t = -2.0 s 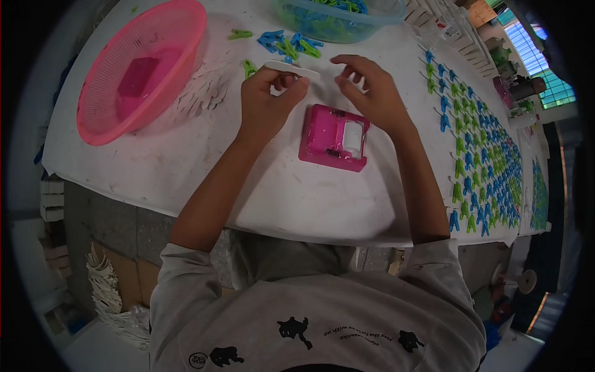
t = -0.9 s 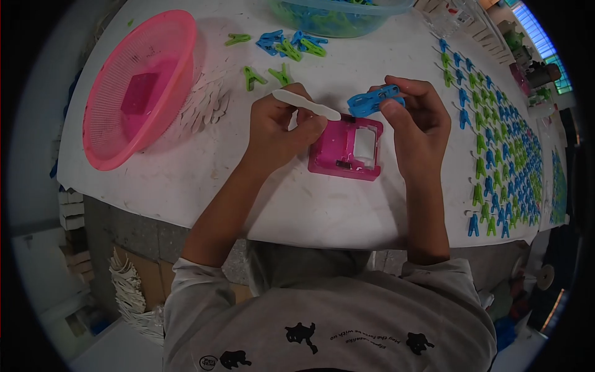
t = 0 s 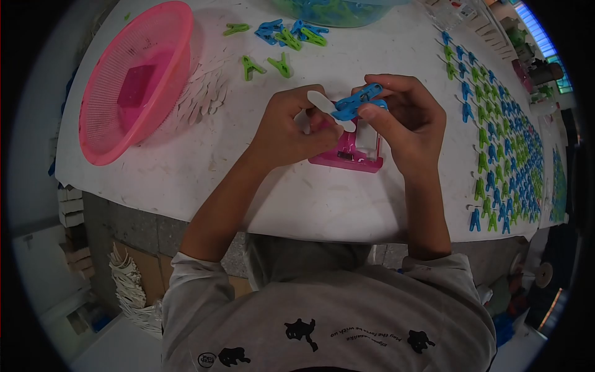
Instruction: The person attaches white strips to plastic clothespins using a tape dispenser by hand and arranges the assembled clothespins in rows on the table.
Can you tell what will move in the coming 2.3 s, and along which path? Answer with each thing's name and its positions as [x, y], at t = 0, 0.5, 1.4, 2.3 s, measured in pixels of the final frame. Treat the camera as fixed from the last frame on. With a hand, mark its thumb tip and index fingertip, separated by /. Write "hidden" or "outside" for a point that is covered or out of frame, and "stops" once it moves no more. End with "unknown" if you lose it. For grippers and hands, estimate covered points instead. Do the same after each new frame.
white strip: [331, 110] [334, 109] [346, 118] [349, 124]
blue clothespin: [359, 102] [361, 100] [347, 142] [346, 144]
left hand: [337, 133]/[330, 124] [338, 131]/[330, 122] [338, 126]/[338, 111] [338, 130]/[334, 120]
right hand: [362, 111]/[369, 77] [363, 110]/[369, 75] [367, 136]/[366, 112] [365, 140]/[364, 115]

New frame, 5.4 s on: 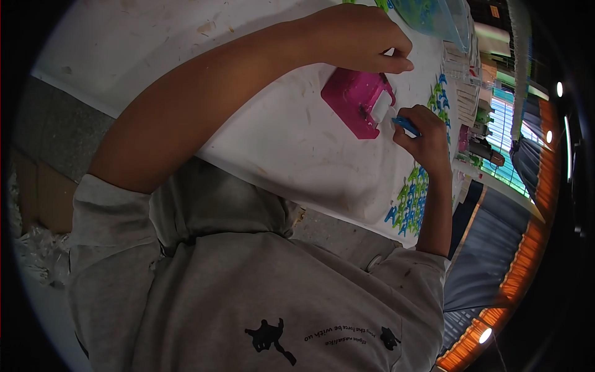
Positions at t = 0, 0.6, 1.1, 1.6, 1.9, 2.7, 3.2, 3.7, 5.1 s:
white strip: [393, 121] [398, 124] [443, 141] [431, 124] [413, 136] [415, 124] [421, 110] [428, 107] [430, 108]
blue clothespin: [406, 126] [411, 129] [446, 146] [436, 137] [415, 145] [417, 135] [420, 121] [428, 115] [429, 117]
right hand: [399, 128]/[402, 115] [404, 133]/[408, 120] [443, 147]/[442, 141] [428, 142]/[441, 133] [408, 150]/[422, 141] [412, 134]/[418, 139] [415, 127]/[413, 132] [423, 117]/[420, 123] [422, 121]/[421, 129]

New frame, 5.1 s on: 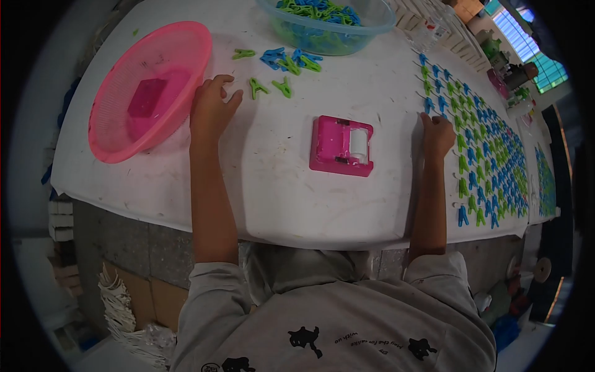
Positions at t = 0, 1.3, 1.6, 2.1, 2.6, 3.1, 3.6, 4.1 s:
white strip: hidden [351, 123] [341, 125] [358, 127] [356, 129] [358, 137] [361, 140] [363, 139]
left hand: [240, 95]/[232, 82] [346, 126]/[347, 118] [342, 131]/[341, 114] [350, 125]/[355, 112] [349, 130]/[354, 120] [341, 137]/[344, 130] [343, 141]/[346, 135] [349, 141]/[348, 137]
right hand: [424, 114]/[432, 121] [364, 129]/[368, 112] [365, 132]/[365, 123] [364, 139]/[361, 127] [362, 139]/[363, 129] [373, 144]/[366, 133] [378, 147]/[369, 136] [384, 148]/[375, 138]

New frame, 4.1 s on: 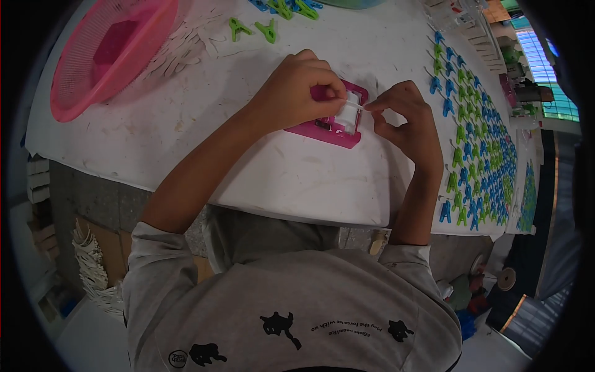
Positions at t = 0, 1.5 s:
left hand: [337, 104]/[337, 99] [298, 44]/[290, 39]
right hand: [379, 121]/[371, 106] [365, 72]/[387, 20]

